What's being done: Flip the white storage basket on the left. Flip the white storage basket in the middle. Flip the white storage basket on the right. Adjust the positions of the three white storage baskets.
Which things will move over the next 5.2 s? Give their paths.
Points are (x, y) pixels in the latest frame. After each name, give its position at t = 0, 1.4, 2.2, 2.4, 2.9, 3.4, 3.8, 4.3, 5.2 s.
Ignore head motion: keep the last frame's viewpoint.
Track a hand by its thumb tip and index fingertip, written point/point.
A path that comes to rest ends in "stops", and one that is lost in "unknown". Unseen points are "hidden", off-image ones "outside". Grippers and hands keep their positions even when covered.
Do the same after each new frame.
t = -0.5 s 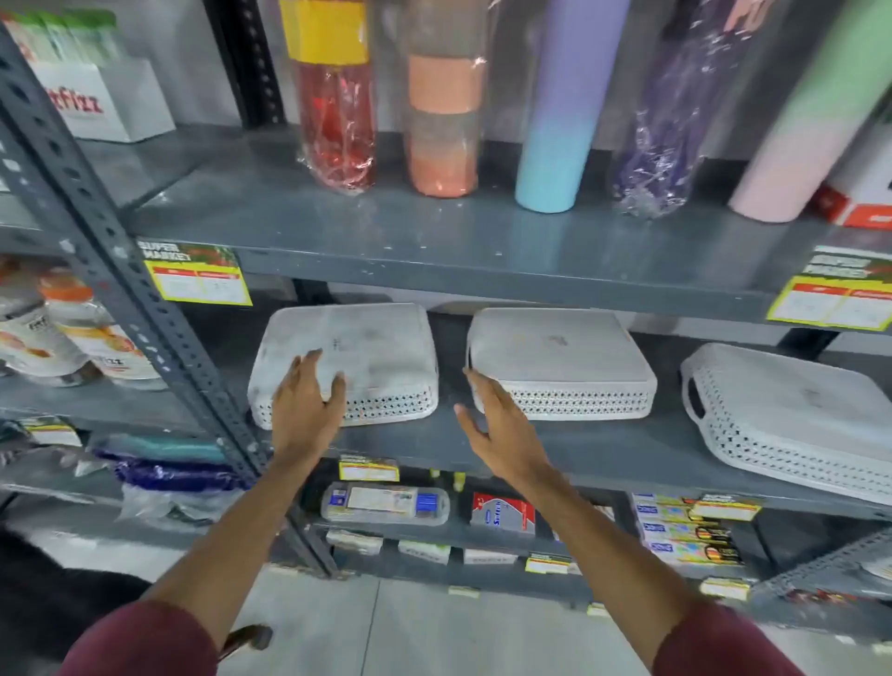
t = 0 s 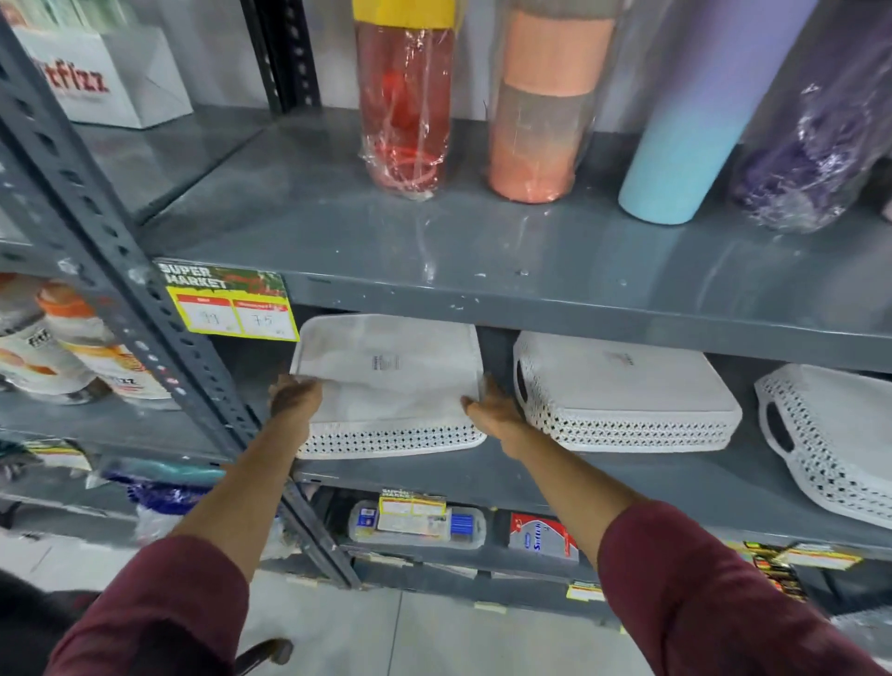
white perforated storage basket: (390, 383) (370, 396) (370, 396) (370, 396) (370, 396) (370, 396) (370, 396) (370, 396) (381, 393)
white perforated storage basket: (624, 390) (618, 400) (638, 397) (644, 416) (635, 422) (653, 421) (653, 421) (653, 421) (631, 415)
white perforated storage basket: (840, 439) (840, 439) (840, 439) (840, 439) (840, 439) (863, 462) (864, 423) (848, 440) (863, 446)
left hand: (312, 382)/(296, 384) (523, 370)/(531, 362) (543, 387)/(571, 378) (545, 378)/(566, 391) (584, 369)/(566, 365) (844, 437)/(816, 440) (814, 403)/(795, 379) (803, 394)/(815, 393) (532, 397)/(516, 387)
right hand: (467, 396)/(491, 373) (683, 377)/(687, 378) (767, 405)/(755, 402) (761, 436)/(729, 427) (767, 481)/(748, 497) outside outside outside (755, 418)/(746, 405)

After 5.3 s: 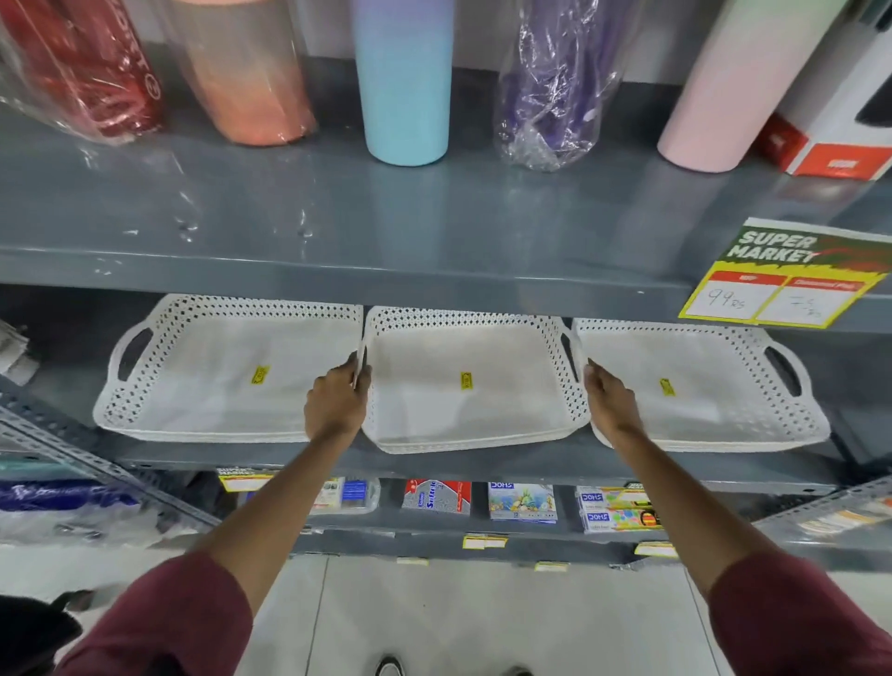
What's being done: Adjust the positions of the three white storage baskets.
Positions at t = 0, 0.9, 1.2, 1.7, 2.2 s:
white perforated storage basket: (241, 369) (239, 375) (245, 348) (241, 360) (240, 361)
white perforated storage basket: (471, 378) (467, 376) (463, 355) (466, 371) (467, 373)
white perforated storage basket: (697, 385) (695, 396) (679, 373) (686, 383) (690, 390)
left hand: (367, 366)/(362, 362) (373, 341)/(360, 363) (373, 317)/(360, 337) (373, 349)/(358, 371) (376, 351)/(353, 370)
right hand: (586, 370)/(585, 362) (582, 365)/(586, 372) (572, 337)/(575, 342) (579, 367)/(582, 372) (575, 371)/(590, 365)

